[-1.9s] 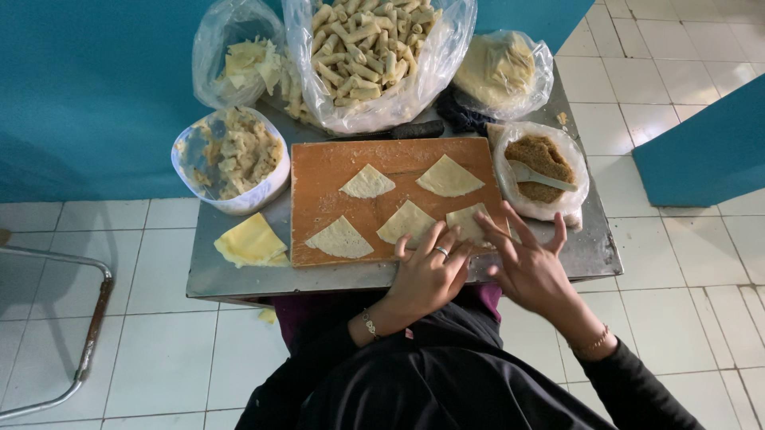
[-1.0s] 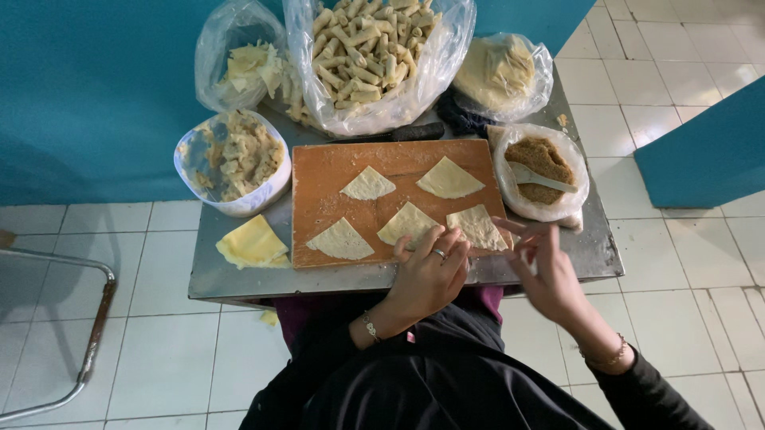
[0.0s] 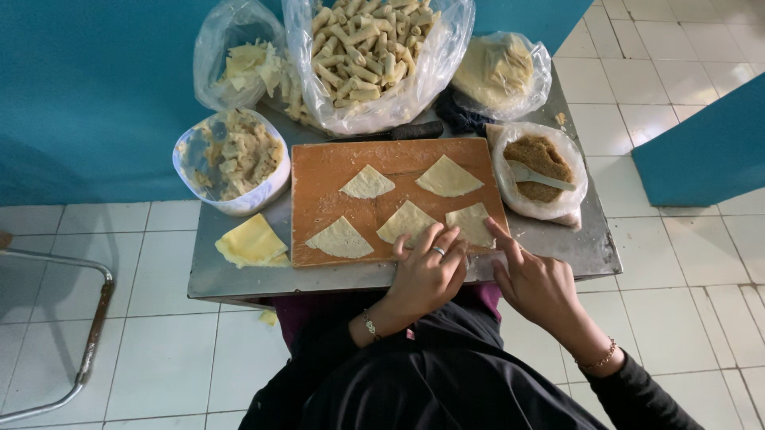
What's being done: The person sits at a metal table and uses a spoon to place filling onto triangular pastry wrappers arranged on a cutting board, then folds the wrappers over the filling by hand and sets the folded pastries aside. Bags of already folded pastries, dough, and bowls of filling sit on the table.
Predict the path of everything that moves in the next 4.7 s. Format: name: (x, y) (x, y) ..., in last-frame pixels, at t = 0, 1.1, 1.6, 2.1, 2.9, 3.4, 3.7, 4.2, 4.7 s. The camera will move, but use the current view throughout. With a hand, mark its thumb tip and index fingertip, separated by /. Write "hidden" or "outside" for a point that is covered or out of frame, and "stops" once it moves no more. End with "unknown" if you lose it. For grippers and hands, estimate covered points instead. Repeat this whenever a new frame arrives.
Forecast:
left hand: (462, 261)/(462, 243) (477, 276)/(477, 255) (479, 303)/(469, 295) (479, 305)/(448, 309) (479, 285)/(480, 275) (457, 220)/(451, 194) (455, 219)/(445, 194) (453, 215)/(447, 193) (449, 214)/(447, 198)
right hand: (494, 262)/(493, 219) (455, 223)/(453, 206) (211, 171)/(215, 163) (186, 185)/(209, 189) (374, 125)/(359, 111) (489, 149)/(466, 161) (464, 189)/(460, 163) (465, 189)/(456, 161) (456, 201)/(442, 178)

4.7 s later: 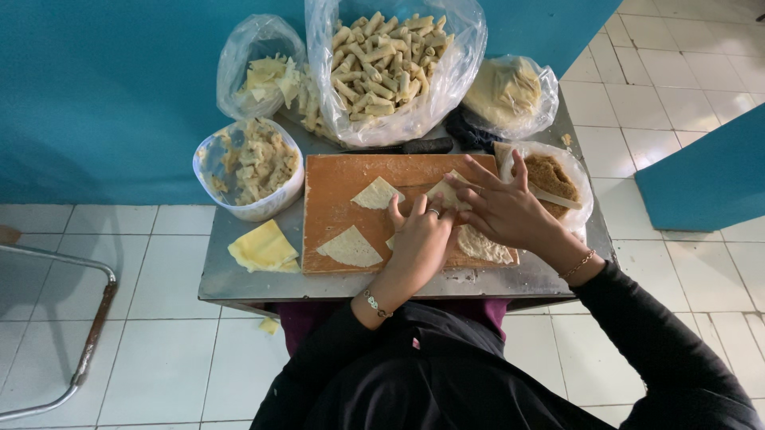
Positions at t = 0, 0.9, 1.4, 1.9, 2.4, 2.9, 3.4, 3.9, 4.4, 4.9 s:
left hand: (454, 228)/(453, 212) (452, 231)/(449, 213) (391, 228)/(388, 209) (391, 226)/(387, 211) (391, 225)/(387, 212) (374, 221)/(370, 220) (209, 262)/(229, 245) (227, 246)/(249, 238) (231, 241)/(250, 235) (230, 238)/(249, 233)
right hand: (462, 215)/(449, 192) (470, 208)/(470, 176) (398, 210)/(387, 182) (404, 201)/(398, 180) (396, 225)/(388, 198) (392, 220)/(390, 195) (325, 196)/(319, 142) (320, 214)/(315, 191) (287, 247)/(282, 215) (304, 249)/(289, 213)

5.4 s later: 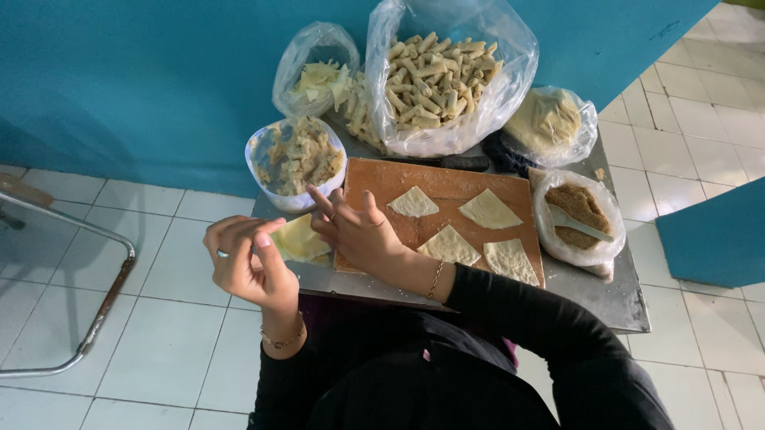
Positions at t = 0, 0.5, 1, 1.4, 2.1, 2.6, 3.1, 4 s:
pale plastic spoon: (578, 226) (578, 226) (578, 226) (578, 226) (573, 229) (569, 214) (594, 228) (606, 237)
left hand: (264, 227)/(280, 223) (267, 226)/(284, 224) (273, 225)/(288, 223) (366, 232)/(371, 232) (465, 265)/(466, 255) (459, 268)/(462, 259) stops
right hand: (330, 229)/(327, 215) (336, 221)/(341, 201) (349, 206)/(354, 191) (436, 262)/(430, 242) (592, 249)/(605, 250) (584, 220)/(587, 230) (605, 242)/(603, 251) (635, 256)/(621, 262)

